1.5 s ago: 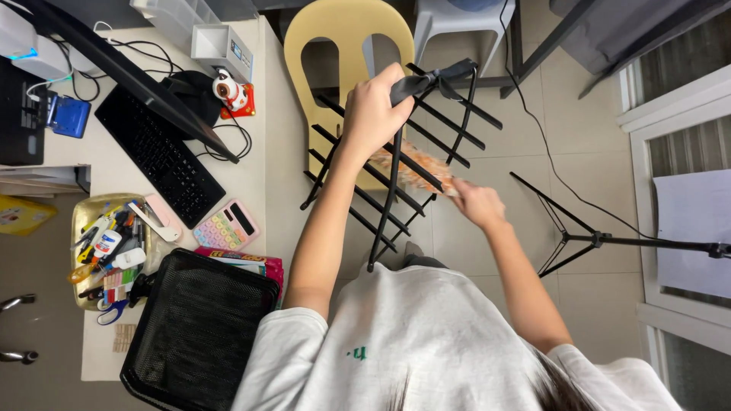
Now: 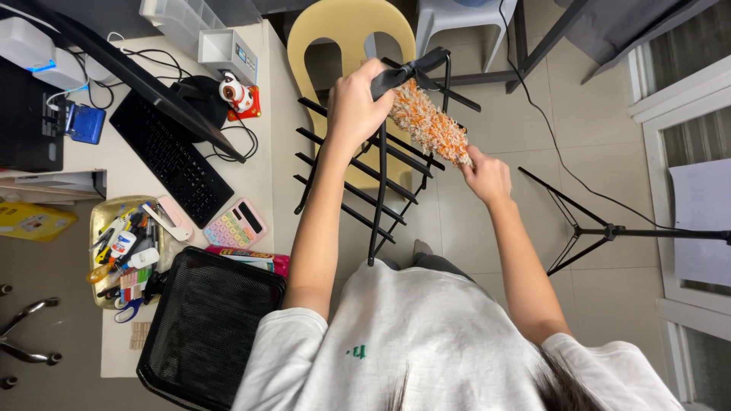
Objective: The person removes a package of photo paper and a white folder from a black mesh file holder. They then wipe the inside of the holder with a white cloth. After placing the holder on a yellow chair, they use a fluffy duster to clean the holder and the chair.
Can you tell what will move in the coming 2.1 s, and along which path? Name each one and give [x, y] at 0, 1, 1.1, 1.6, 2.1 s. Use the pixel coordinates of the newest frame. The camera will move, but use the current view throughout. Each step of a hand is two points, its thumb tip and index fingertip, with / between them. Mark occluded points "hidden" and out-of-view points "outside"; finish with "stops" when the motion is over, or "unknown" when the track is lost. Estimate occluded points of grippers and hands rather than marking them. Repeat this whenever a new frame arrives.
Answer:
black metal tiered file holder frame: [380, 154] [403, 151] [417, 149] [410, 122] [369, 119]
orange and white fluffy duster: [431, 123] [481, 139] [485, 137] [432, 87] [381, 112]
left hand: [385, 89]/[380, 86] [396, 97]/[392, 92] [407, 101]/[405, 96] [398, 106]/[390, 100] [349, 113]/[340, 109]
right hand: [467, 164]/[471, 154] [516, 180]/[520, 173] [523, 183]/[527, 172] [477, 134]/[478, 121] [415, 130]/[415, 120]

